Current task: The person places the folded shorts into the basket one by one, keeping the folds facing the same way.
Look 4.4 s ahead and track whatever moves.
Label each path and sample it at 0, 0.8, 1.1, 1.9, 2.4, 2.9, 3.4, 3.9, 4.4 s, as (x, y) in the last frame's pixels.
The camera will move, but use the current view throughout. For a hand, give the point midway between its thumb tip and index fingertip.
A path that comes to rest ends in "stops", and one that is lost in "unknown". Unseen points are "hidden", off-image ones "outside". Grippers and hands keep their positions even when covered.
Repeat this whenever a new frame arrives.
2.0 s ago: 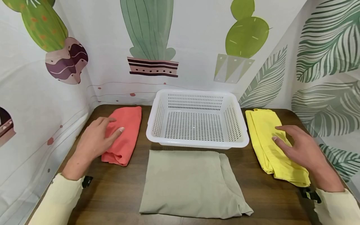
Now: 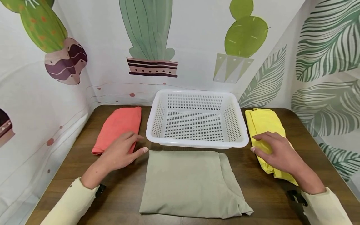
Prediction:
left hand: (146, 146) (151, 153) (152, 155) (152, 164) (153, 168) (154, 170) stops
right hand: (255, 145) (249, 155) (249, 158) (243, 162) (238, 167) (235, 169) (232, 169) (230, 171) (231, 173)

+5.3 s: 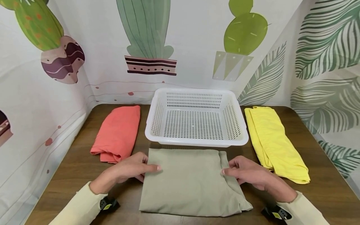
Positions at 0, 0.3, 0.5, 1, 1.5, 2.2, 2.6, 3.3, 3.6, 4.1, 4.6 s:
left hand: (157, 171) (161, 171) (162, 171) (163, 170) (164, 170) (166, 171) (166, 171) (167, 173) (167, 174) stops
right hand: (227, 175) (226, 176) (225, 176) (224, 177) (220, 177) (217, 176) (214, 177) stops

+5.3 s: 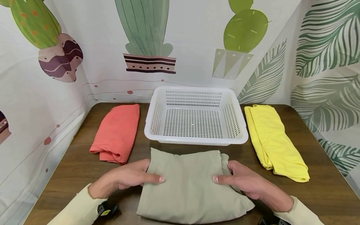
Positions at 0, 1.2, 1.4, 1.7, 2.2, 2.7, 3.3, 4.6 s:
folded khaki shorts: (190, 186) (191, 191) (192, 191) (192, 191) (193, 191) (194, 189) (195, 184) (199, 172)
left hand: (166, 180) (165, 186) (165, 186) (165, 188) (165, 189) (165, 186) (165, 179) (170, 162)
right hand: (215, 180) (217, 187) (217, 187) (219, 187) (222, 186) (223, 185) (224, 176) (227, 162)

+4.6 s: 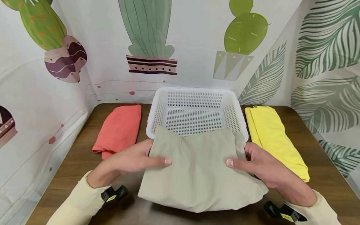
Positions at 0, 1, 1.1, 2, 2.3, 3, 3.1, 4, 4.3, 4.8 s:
folded khaki shorts: (200, 171) (202, 156) (202, 155) (201, 145) (201, 143) (200, 137) (200, 136) (200, 130) (201, 128) (201, 123)
left hand: (172, 161) (177, 147) (176, 145) (177, 136) (177, 133) (177, 129) (178, 129) (177, 123) (178, 120) (178, 116)
right hand: (228, 162) (230, 148) (230, 146) (228, 136) (227, 133) (225, 128) (225, 128) (224, 121) (224, 119) (226, 114)

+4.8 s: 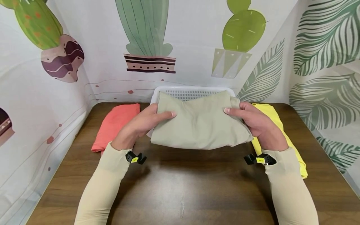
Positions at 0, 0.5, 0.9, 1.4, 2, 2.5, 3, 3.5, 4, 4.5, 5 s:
folded khaki shorts: (200, 121) (200, 118) (200, 114) (199, 111) (197, 111) (196, 112) (195, 112) (195, 114) stops
left hand: (177, 114) (177, 109) (177, 106) (176, 104) (174, 104) (172, 106) (172, 108) (173, 109) (172, 111) (173, 114) (176, 116)
right hand: (225, 112) (225, 109) (225, 106) (224, 103) (221, 102) (220, 104) (218, 105) (216, 107) (215, 109) (214, 111) (214, 112)

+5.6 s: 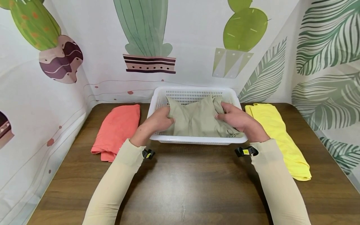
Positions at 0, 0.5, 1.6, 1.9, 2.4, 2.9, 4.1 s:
right hand: (216, 114) (215, 113) (214, 109) (215, 109) (218, 109) (220, 109) (226, 109)

